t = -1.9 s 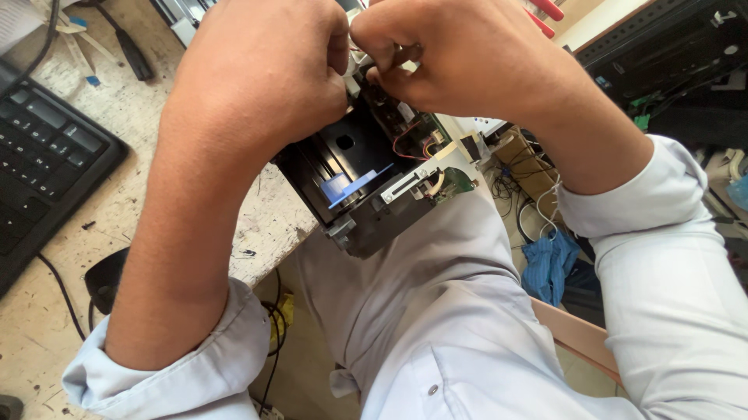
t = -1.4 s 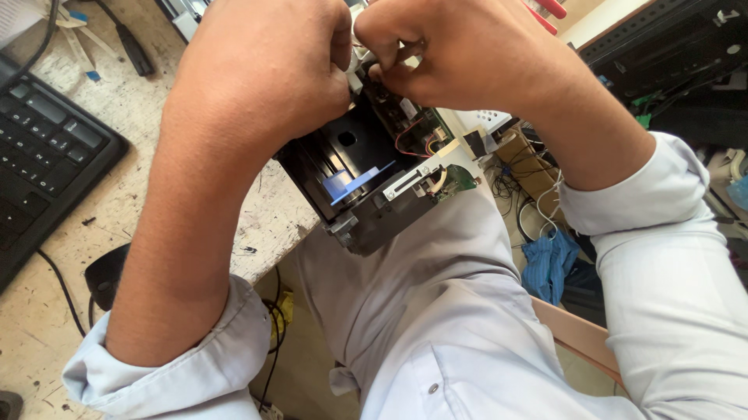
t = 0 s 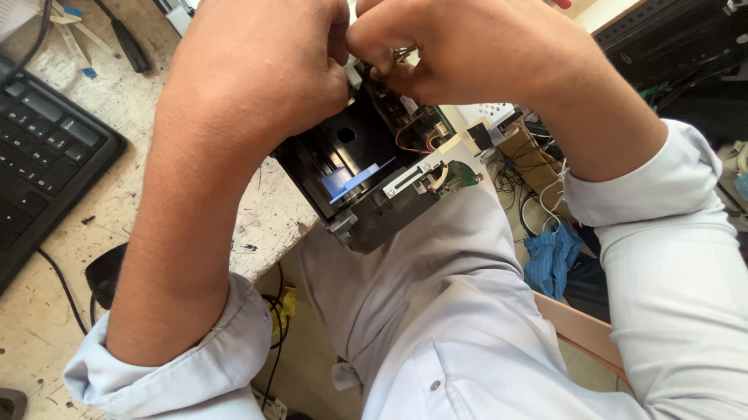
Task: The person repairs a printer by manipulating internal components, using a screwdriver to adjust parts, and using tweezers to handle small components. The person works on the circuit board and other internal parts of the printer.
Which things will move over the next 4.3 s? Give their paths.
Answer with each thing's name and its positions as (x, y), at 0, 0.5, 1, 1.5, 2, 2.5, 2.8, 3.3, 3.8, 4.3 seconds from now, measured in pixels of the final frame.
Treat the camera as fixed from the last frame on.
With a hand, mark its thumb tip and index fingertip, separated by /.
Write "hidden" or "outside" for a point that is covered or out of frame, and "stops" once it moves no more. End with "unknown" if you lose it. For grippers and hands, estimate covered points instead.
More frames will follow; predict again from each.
metal tweezers: (404, 52) (416, 49) (414, 50) (409, 47) (410, 47) (422, 42) (424, 43) (435, 32) (419, 45) (413, 33)
right hand: (393, 75)/(396, 67) (396, 70)/(408, 59) (395, 77)/(395, 65) (389, 64)/(396, 59) (389, 72)/(396, 60) (389, 73)/(401, 53) (391, 74)/(402, 53) (394, 70)/(422, 53) (390, 78)/(405, 55) (380, 63)/(393, 47)

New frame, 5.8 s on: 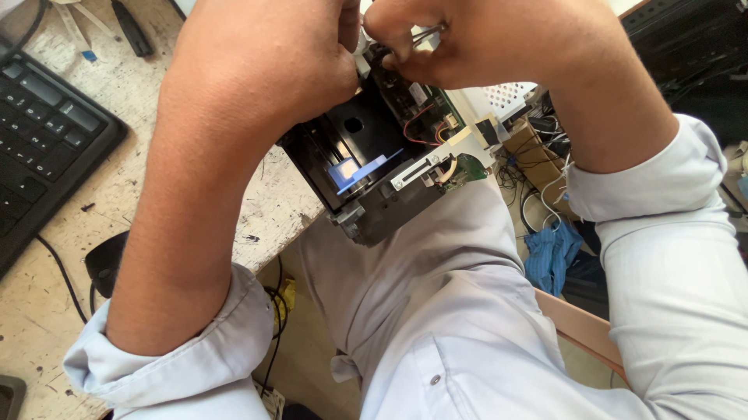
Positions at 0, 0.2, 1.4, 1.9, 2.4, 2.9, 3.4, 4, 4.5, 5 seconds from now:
metal tweezers: (425, 33) (423, 34) (424, 35) (421, 37) (428, 35) (438, 31) (448, 30) stops
right hand: (401, 58)/(410, 43) (395, 54)/(402, 41) (400, 57)/(408, 45) (403, 57)/(409, 47) (401, 60)/(412, 42) (406, 63)/(432, 44) (409, 62)/(433, 42) (415, 57)/(444, 53) (420, 61)/(445, 51) (424, 58)/(448, 51)

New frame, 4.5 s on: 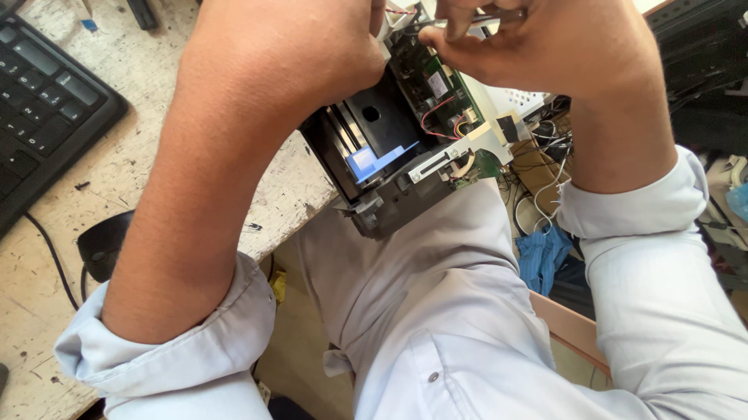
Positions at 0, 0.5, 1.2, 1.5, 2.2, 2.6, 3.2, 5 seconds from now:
metal tweezers: (482, 19) (481, 18) (477, 16) (475, 12) (471, 4) outside (473, 0) outside
left hand: (356, 41)/(357, 22) (357, 39)/(358, 18) (357, 40)/(359, 18) (359, 54)/(389, 28) (371, 65)/(390, 53) (373, 76)/(396, 50) (374, 85)/(384, 68) (367, 87)/(387, 52)

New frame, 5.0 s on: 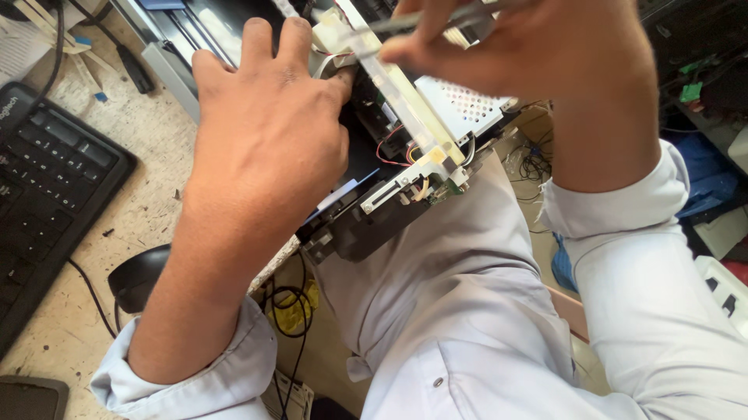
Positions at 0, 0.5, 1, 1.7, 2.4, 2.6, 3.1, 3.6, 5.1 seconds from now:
metal tweezers: (438, 20) hidden hidden outside outside outside outside outside (594, 18)
left hand: (318, 120)/(337, 83) (316, 115)/(333, 102) (298, 93)/(287, 64) (286, 68)/(279, 36) (306, 54)/(291, 35) (320, 55)/(310, 30) (342, 64)/outside (335, 50)/outside (343, 310)/(271, 234)

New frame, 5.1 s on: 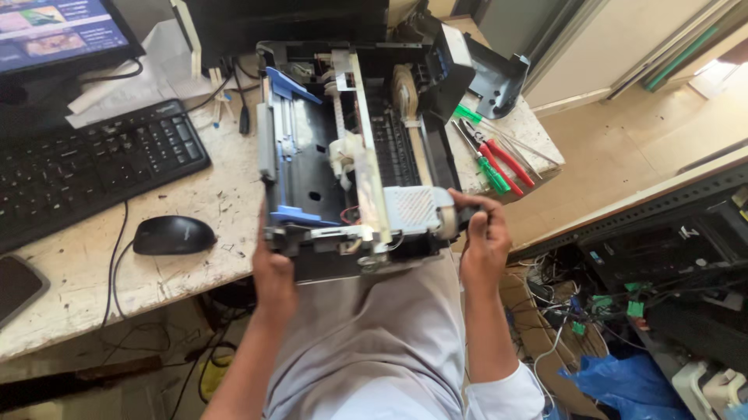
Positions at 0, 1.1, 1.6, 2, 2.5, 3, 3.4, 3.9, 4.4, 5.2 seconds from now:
print head carriage with white perforated cover: (413, 209) (382, 213) (376, 226) (377, 225) (385, 126) (393, 86) (410, 100) (380, 185) (368, 235) (398, 136)
left hand: (279, 259)/(267, 202) (228, 222)/(258, 187) (226, 217)/(248, 178) (229, 213)/(245, 176) (225, 215)/(253, 181) (221, 211)/(254, 181) (221, 211)/(253, 182) (217, 209)/(251, 181) (221, 210)/(255, 187) (225, 220)/(257, 192)
right hand: (481, 215)/(465, 198) (385, 248)/(385, 176) (373, 275)/(367, 192) (369, 261)/(367, 195) (388, 158)/(401, 124) (393, 113)/(410, 86) (401, 126)/(427, 98) (370, 228)/(384, 168) (358, 273)/(374, 218) (401, 168)/(413, 130)

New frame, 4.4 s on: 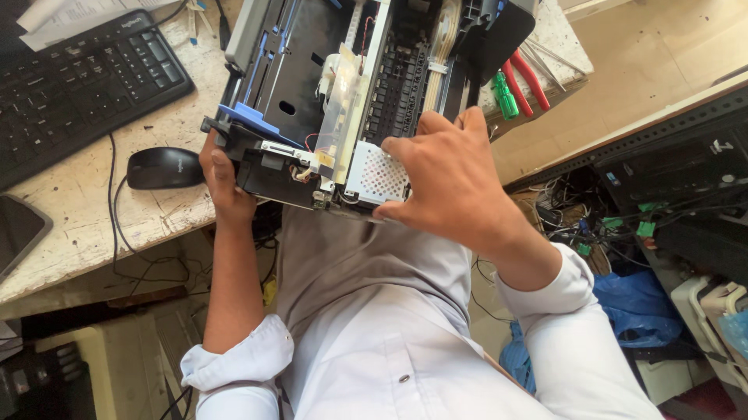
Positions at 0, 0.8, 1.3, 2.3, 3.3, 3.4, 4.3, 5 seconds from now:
opened black printer: (354, 91) (354, 104) (355, 103) (360, 103) (359, 102) (361, 103) (364, 109) (356, 99)
print head carriage with white perforated cover: (380, 174) (409, 57) (411, 61) (423, 44) (393, 165) (400, 141) (425, 63) (391, 156)
left hand: (213, 152)/(250, 124) (219, 163)/(252, 130) (217, 159)/(248, 124) (222, 162)/(247, 126) (221, 160)/(234, 123) (222, 162)/(236, 123) (228, 163)/(243, 124) (222, 159)/(246, 119)
right hand: (373, 216)/(388, 154) (414, 95)/(428, 47) (411, 103)/(426, 53) (421, 70)/(440, 44) (393, 198)/(402, 134) (397, 175)/(407, 113) (416, 85)/(439, 62) (388, 201)/(417, 131)

